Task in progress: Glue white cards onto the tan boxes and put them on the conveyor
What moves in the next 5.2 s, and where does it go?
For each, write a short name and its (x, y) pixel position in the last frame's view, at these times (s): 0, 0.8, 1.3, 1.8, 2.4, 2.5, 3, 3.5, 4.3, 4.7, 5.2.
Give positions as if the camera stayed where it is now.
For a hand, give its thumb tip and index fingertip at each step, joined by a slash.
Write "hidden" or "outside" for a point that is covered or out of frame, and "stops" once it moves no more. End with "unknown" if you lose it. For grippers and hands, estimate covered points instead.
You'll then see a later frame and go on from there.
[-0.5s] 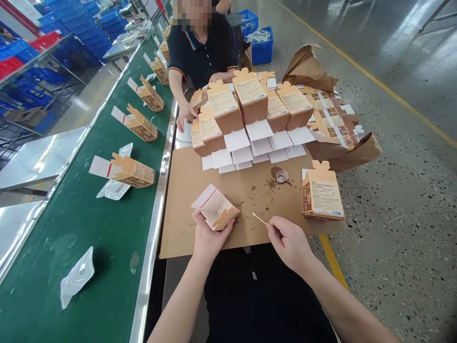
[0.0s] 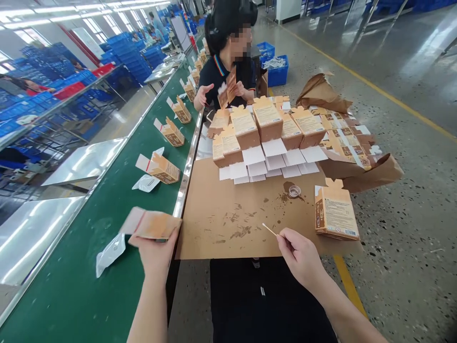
cotton swab: (270, 230) (277, 230) (299, 196) (301, 191) (255, 229) (260, 225) (272, 233) (269, 237) (283, 234) (281, 231) (265, 232)
tan carton with white flaps: (154, 225) (178, 110) stops
tan carton with white flaps: (220, 151) (220, 151) (203, 162) (227, 197) (227, 199) (228, 201) (237, 210) (134, 238) (155, 147) stops
tan carton with white flaps: hidden hidden hidden hidden (216, 156) (216, 156) (216, 156) (216, 156) (216, 156) (223, 174) (234, 200)
left hand: (181, 228)/(148, 232) (185, 180)/(180, 179) (206, 167)/(204, 167) (237, 208)/(226, 201) (239, 210)/(225, 200) (241, 213)/(224, 201) (243, 223)/(223, 215) (165, 238)/(131, 248) (163, 218)/(137, 220) unknown
right hand: (278, 235)/(286, 250) (284, 235)/(292, 253) (305, 202)/(310, 215) (307, 190)/(312, 201) (260, 230)/(261, 241) (266, 228)/(267, 241) (282, 240)/(287, 257) (279, 242)/(287, 260) (292, 240)/(298, 257) (291, 237)/(296, 255) (274, 235)/(277, 251)

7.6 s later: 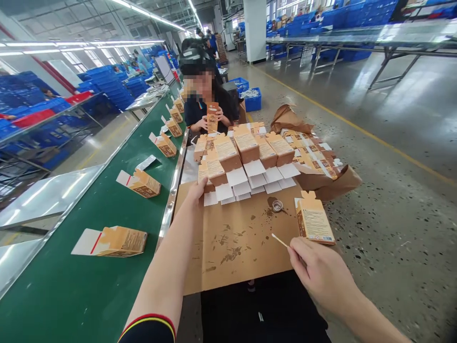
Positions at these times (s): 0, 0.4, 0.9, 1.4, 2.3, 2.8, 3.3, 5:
cotton swab: (281, 241) (282, 205) (264, 228) (251, 239) (263, 253) (275, 252) (274, 256) (263, 263)
tan carton with white flaps: hidden (186, 217) (211, 223) (216, 228) (111, 279) (146, 195) stops
right hand: (291, 245)/(299, 264) (288, 204)/(287, 211) (275, 229)/(279, 243) (262, 245)/(263, 258) (272, 256)/(281, 274) (284, 258)/(292, 275) (285, 261)/(291, 280) (272, 267)/(281, 286)

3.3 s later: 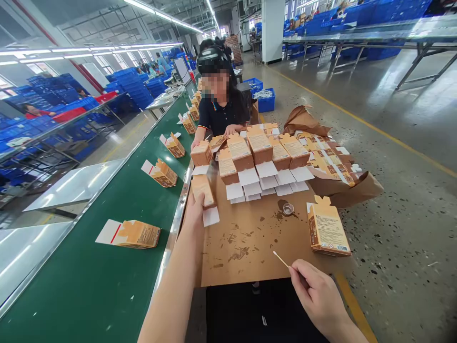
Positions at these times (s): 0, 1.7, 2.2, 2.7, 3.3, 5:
cotton swab: (281, 260) (270, 266) (274, 262) (291, 245) (292, 208) (276, 268)
tan carton with white flaps: (201, 153) (201, 153) (201, 153) (201, 182) (198, 236) (243, 241)
right hand: (293, 266)/(298, 286) (279, 271)/(288, 292) (283, 268)/(291, 289) (301, 252)/(306, 271) (298, 208)/(298, 218) (289, 272)/(292, 296)

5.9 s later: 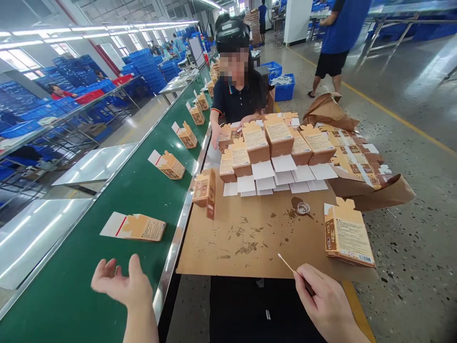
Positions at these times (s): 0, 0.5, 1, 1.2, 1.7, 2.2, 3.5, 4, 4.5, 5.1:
cotton swab: (287, 263) (293, 260) (286, 257) (283, 256) (287, 255) (261, 256) (278, 259) (286, 260) (293, 253) (260, 250)
tan carton with white flaps: (204, 189) (207, 197) (214, 212) (213, 228) (215, 225) (233, 220) (139, 237) (169, 175) stops
tan carton with white flaps: (228, 166) (228, 166) (228, 166) (228, 166) (228, 166) (228, 166) (228, 166) (228, 166) (233, 184) (243, 216)
left hand: (145, 245)/(109, 254) (206, 200)/(193, 198) (214, 213)/(208, 213) (210, 230)/(199, 216) (204, 224)/(214, 211) (235, 223)/(224, 214) (158, 236)/(125, 244) (202, 183)/(200, 186) unknown
right hand: (297, 270)/(302, 292) (304, 270)/(310, 292) (297, 264)/(303, 286) (295, 263)/(300, 284) (299, 262)/(304, 285) (270, 258)/(268, 274) (290, 268)/(294, 290) (299, 268)/(302, 290) (306, 261)/(311, 287) (265, 254)/(265, 264)

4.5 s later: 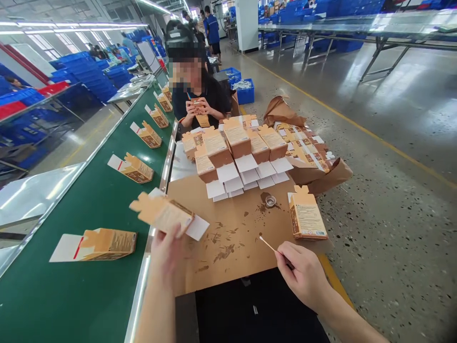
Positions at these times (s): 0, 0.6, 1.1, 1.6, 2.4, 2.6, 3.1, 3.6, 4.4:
cotton swab: (268, 244) (242, 249) (264, 250) (267, 257) (265, 255) (269, 258) (280, 226) (274, 199) (243, 249)
tan carton with white flaps: (202, 190) (214, 221) (221, 229) (163, 244) (88, 268) (117, 173) stops
tan carton with white flaps: (205, 166) (205, 166) (205, 166) (205, 166) (205, 166) (205, 166) (200, 164) (207, 222) (208, 224)
right hand: (280, 248)/(286, 270) (247, 252)/(248, 262) (274, 256)/(278, 275) (277, 263)/(285, 283) (272, 262)/(285, 277) (277, 263)/(287, 281) (291, 230)/(297, 246) (279, 198)/(282, 206) (251, 252)/(251, 267)

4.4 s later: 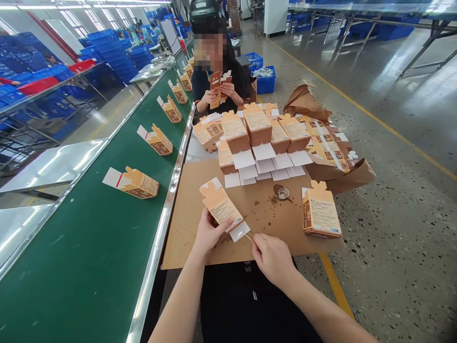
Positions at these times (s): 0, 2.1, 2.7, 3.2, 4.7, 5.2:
cotton swab: (248, 237) (290, 216) (285, 192) (244, 237) (263, 245) (264, 240)
tan carton with white flaps: (221, 206) (108, 213) stops
tan carton with white flaps: (226, 157) hidden (215, 208) (219, 205) (112, 226) (112, 226)
right hand: (256, 241)/(255, 254) (298, 222)/(303, 238) (294, 193)/(293, 202) (252, 241)/(252, 252) (271, 251)/(276, 268) (274, 247)/(277, 264)

